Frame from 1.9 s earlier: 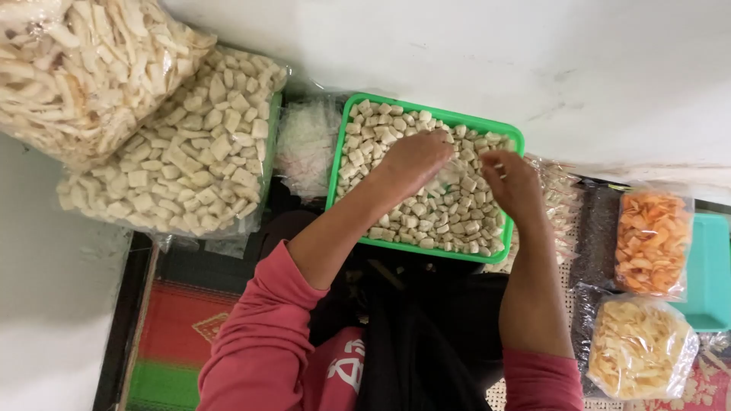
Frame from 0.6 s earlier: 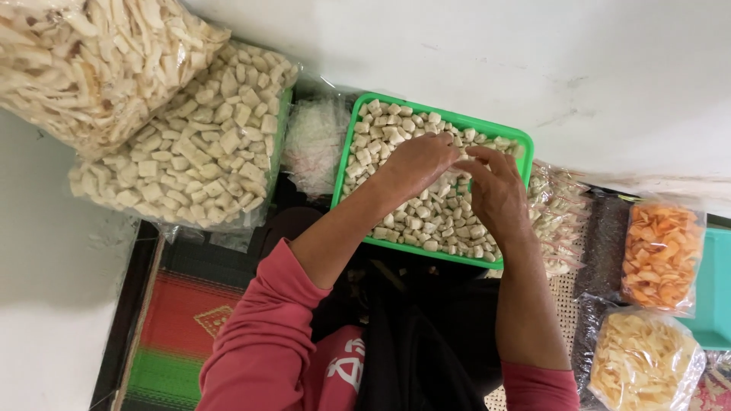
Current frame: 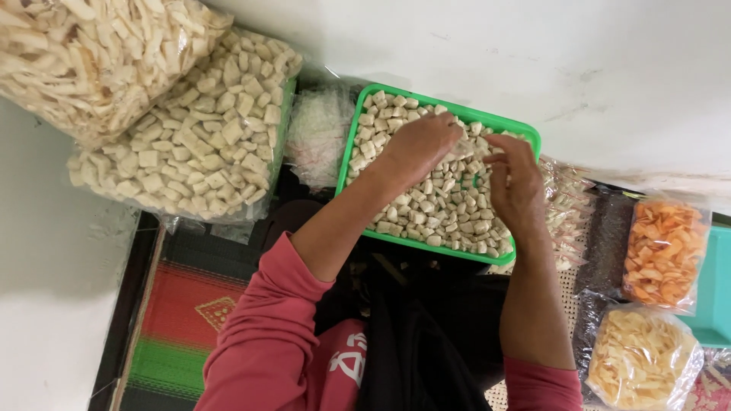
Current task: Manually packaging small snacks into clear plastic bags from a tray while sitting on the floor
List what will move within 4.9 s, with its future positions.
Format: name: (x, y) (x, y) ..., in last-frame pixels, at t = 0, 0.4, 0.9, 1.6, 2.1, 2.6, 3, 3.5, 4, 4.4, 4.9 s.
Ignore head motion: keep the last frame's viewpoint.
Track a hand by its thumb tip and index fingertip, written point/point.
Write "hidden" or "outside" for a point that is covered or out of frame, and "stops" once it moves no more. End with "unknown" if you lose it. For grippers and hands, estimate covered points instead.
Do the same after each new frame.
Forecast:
small clear zip bag: (458, 154) (455, 145) (454, 150) (465, 164) (463, 155) (462, 154) (460, 175) (460, 173) (466, 164) (465, 156) (460, 158)
left hand: (435, 144)/(445, 145) (432, 135)/(446, 135) (431, 136)/(444, 135) (441, 150)/(454, 151) (437, 143)/(450, 143) (431, 138)/(446, 141) (444, 156)/(454, 159) (444, 164)/(455, 159) (441, 159)/(453, 154) (436, 149)/(447, 148) (432, 146)/(447, 143)
right hand: (504, 163)/(489, 139) (418, 227)/(413, 211) (465, 184)/(457, 167) (503, 150)/(483, 146) (452, 192)/(448, 182) (488, 162)/(494, 159) (476, 166)/(476, 159) (474, 174)/(470, 161) (500, 165)/(496, 147) (436, 207)/(437, 192) (480, 180)/(476, 172)

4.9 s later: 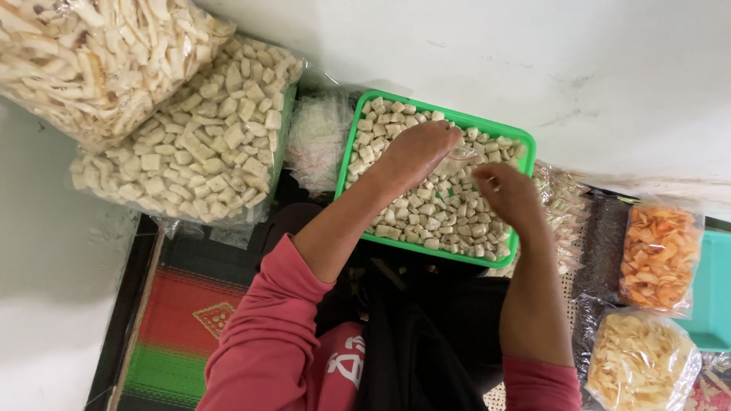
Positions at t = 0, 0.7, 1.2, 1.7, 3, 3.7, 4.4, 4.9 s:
small clear zip bag: (458, 161) (458, 184) (461, 179) (468, 160) (469, 145) (464, 154) (470, 176) (469, 182)
left hand: (431, 149)/(446, 146) (441, 167)/(453, 169) (443, 162)/(454, 166) (446, 154)/(450, 154) (449, 136)/(462, 127) (448, 142)/(457, 133) (462, 158)/(476, 159) (468, 164)/(476, 167)
right hand: (478, 183)/(474, 176) (472, 177)/(472, 171) (496, 177)/(473, 172) (474, 212)/(467, 202) (437, 205)/(437, 199) (457, 194)/(455, 189) (496, 170)/(488, 164) (487, 179)/(482, 169)

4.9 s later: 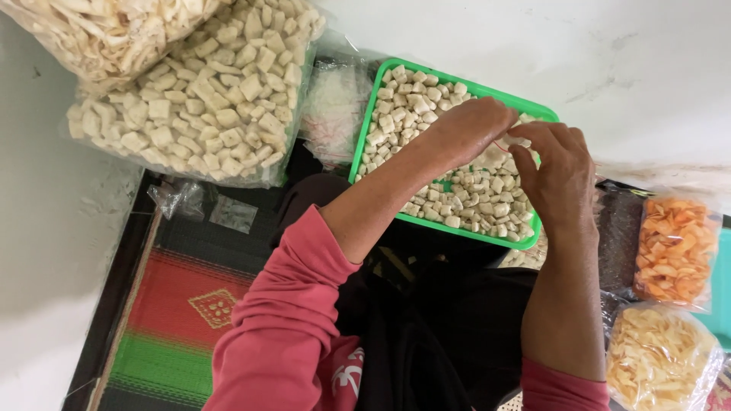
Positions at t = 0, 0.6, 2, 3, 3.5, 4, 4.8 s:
small clear zip bag: (492, 153) (494, 152) (491, 131) (503, 144) (497, 138) (502, 135) (487, 150)
left hand: (492, 134)/(501, 137) (495, 135)/(494, 127) (471, 115)/(483, 110) (492, 143)/(501, 126) (475, 127)/(488, 121) (475, 126)/(494, 115) (482, 140)/(486, 134)
right hand: (515, 146)/(512, 132) (501, 157)/(507, 138) (467, 191)/(461, 190) (525, 149)/(517, 135) (530, 142)/(529, 127) (470, 197)/(466, 197) (520, 136)/(526, 130)

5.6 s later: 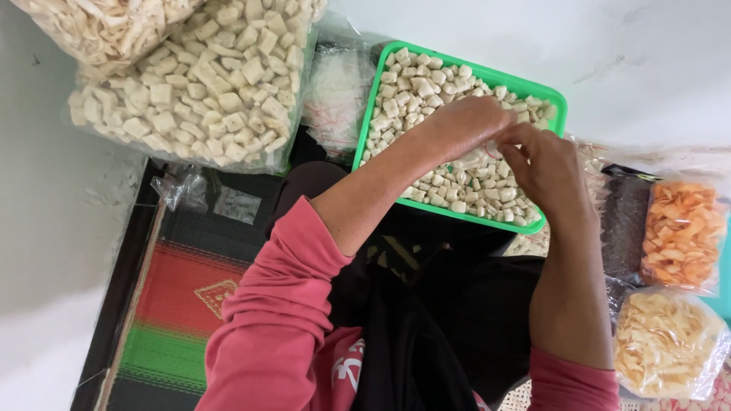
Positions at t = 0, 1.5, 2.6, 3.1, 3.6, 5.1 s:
small clear zip bag: (480, 154) (481, 150) (481, 161) (490, 160) (613, 181) hidden
left hand: (483, 139)/(492, 139) (493, 140)/(497, 133) (493, 140)/(488, 141) (500, 146)/(492, 144) (492, 118)/(496, 107) (551, 143)/(594, 122)
right hand: (501, 149)/(500, 143) (502, 156)/(497, 133) (506, 139)/(507, 140) (511, 150)/(514, 148) (644, 178)/(639, 181) (518, 91)/(517, 84)

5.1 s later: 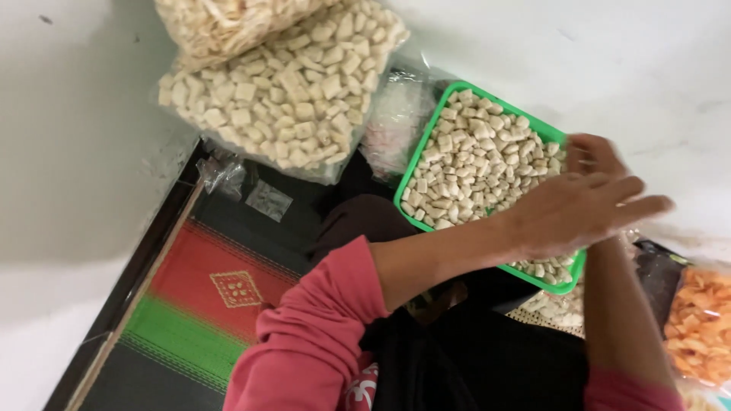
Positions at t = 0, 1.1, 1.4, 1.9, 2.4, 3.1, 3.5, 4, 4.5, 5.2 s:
small clear zip bag: hidden hidden (405, 117) (465, 143) (533, 172) (571, 145) (558, 143) (559, 170) (540, 183) (554, 171)
left hand: (609, 209)/(664, 200) (608, 186)/(667, 187) (607, 193)/(662, 193) (562, 130)/(592, 93) (558, 154)/(537, 159) (579, 135)/(576, 125) (568, 121)/(564, 122) (578, 148)/(569, 149) (567, 177)/(550, 161) (558, 185)/(548, 170)
right hand: (579, 150)/(579, 143) (399, 141)/(396, 137) (427, 106)/(421, 106) (527, 121)/(522, 113) (549, 169)/(561, 144) (557, 163)/(561, 157) (599, 150)/(568, 148) (574, 166)/(571, 163) (577, 178)/(585, 151) (565, 173)/(568, 170)

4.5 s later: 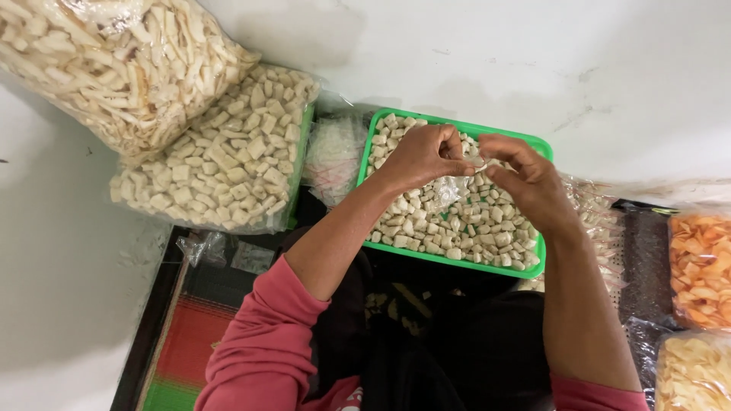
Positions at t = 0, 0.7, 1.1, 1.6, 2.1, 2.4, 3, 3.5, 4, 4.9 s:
small clear zip bag: (457, 183) (470, 168) (489, 165) (456, 197) (449, 209) (448, 209) (456, 196) (434, 137) (438, 140) (436, 150)
left hand: (475, 172)/(460, 161) (475, 180)/(465, 169) (428, 170)/(439, 167) (456, 180)/(473, 166) (433, 197)/(445, 184) (436, 190)/(458, 171) (442, 179)/(441, 182) (407, 142)/(411, 141) (399, 149)/(412, 147) (407, 148)/(413, 152)
right hand: (486, 170)/(484, 145) (481, 167)/(482, 165) (506, 162)/(506, 157) (463, 184)/(460, 182) (458, 193)/(446, 191) (466, 197)/(445, 187) (476, 178)/(463, 179) (398, 233)/(385, 210) (433, 203)/(431, 193) (436, 215)/(428, 201)

